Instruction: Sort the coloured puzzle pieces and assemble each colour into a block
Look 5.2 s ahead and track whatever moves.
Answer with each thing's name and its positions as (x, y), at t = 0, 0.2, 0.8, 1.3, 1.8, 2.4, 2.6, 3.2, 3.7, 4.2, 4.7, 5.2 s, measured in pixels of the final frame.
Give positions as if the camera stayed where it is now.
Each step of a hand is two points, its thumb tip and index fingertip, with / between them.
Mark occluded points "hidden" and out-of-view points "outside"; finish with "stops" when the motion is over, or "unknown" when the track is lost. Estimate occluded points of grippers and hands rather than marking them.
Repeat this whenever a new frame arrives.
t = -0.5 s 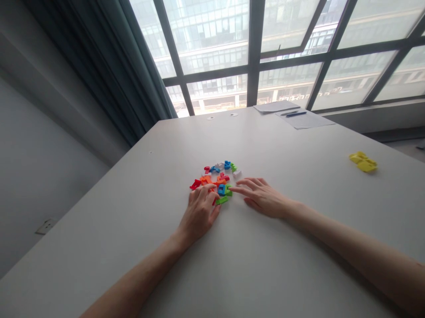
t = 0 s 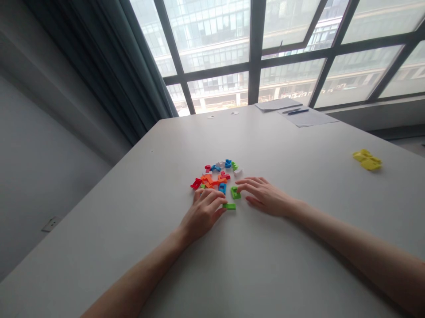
long green bar piece: (229, 207) (229, 206) (227, 203) (235, 206) (271, 167) stops
green notched block piece: (235, 193) (237, 194) (242, 196) (242, 196) (242, 196) (242, 196) (242, 196) (273, 175) stops
thin green notched piece: (234, 166) (234, 166) (234, 166) (234, 166) (234, 166) (234, 166) (234, 166) (234, 166) (234, 166) (234, 166) (233, 163) (262, 170)
left hand: (225, 208)/(227, 205) (225, 208)/(226, 205) (223, 205)/(225, 204) (228, 214)/(231, 207) (222, 208)/(227, 205) (222, 207)/(226, 206) (222, 206)/(226, 207) (220, 206)/(225, 207) (217, 202)/(223, 203) (202, 191)/(202, 181) (203, 194)/(204, 182) (204, 193)/(205, 183)
right hand: (247, 198)/(236, 194) (245, 201)/(234, 195) (245, 202)/(242, 197) (243, 205)/(240, 203) (276, 166)/(278, 167) (254, 186)/(252, 180) (246, 200)/(241, 194) (277, 177)/(274, 172) (275, 177)/(272, 170) (250, 171)/(246, 170) (232, 163)/(237, 165) (259, 174)/(265, 170)

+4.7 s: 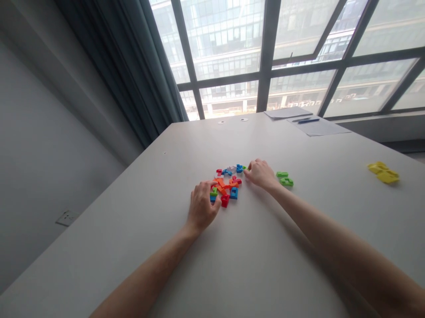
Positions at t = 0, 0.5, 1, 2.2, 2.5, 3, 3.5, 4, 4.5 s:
thin green notched piece: (245, 168) (275, 176) (274, 189) stops
green U-shaped piece: (214, 192) (214, 193) (214, 192) (238, 205) (250, 214) (253, 228) (270, 187) (269, 192) (269, 191)
left hand: (216, 196)/(217, 186) (217, 196)/(219, 186) (215, 195)/(216, 188) (235, 210)/(235, 212) (241, 220)/(246, 224) (245, 228)/(248, 232) (240, 218)/(248, 213) (237, 217)/(251, 216) (277, 196)/(272, 179)
right hand: (243, 168)/(248, 171) (272, 180)/(278, 177) (274, 195)/(273, 190) (273, 199)/(267, 195) (264, 219)/(252, 210) (261, 227)/(255, 224) (275, 191)/(275, 188) (274, 196)/(277, 193) (299, 171)/(297, 169)

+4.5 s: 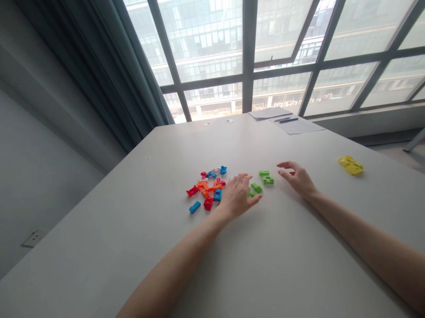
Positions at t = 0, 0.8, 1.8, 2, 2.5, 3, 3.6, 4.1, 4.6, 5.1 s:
long green bar piece: (264, 173) (262, 182) (265, 178) stops
thin green notched piece: (256, 187) (258, 187) (259, 191) (259, 191) (259, 191) (259, 191) (259, 191) (257, 191) (267, 184) (270, 187)
left hand: (259, 196)/(253, 179) (258, 197)/(258, 183) (265, 205)/(267, 186) (266, 204)/(264, 186) (265, 205)/(266, 186) (260, 198)/(258, 183) (260, 199)/(257, 187) (256, 196)/(254, 190) (255, 196)/(258, 185) (262, 203)/(265, 186)
right hand: (278, 169)/(277, 167) (267, 189)/(263, 182) (270, 178)/(265, 173) (271, 176)/(266, 170) (268, 184)/(263, 175) (268, 183)/(263, 174) (269, 182)/(265, 177) (263, 193)/(263, 191) (275, 183)/(273, 183) (275, 188)/(269, 178)

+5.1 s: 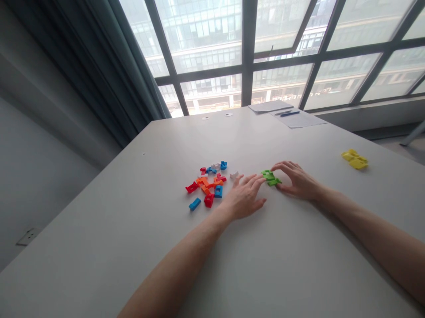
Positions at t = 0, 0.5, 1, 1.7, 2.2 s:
left hand: (265, 199)/(268, 181) (267, 200)/(269, 182) (267, 201)/(268, 183) (259, 195)/(258, 180) (255, 189)/(256, 180)
right hand: (278, 183)/(271, 173) (274, 182)/(266, 170) (273, 182)/(266, 169) (272, 182)/(267, 168) (278, 171)/(272, 168)

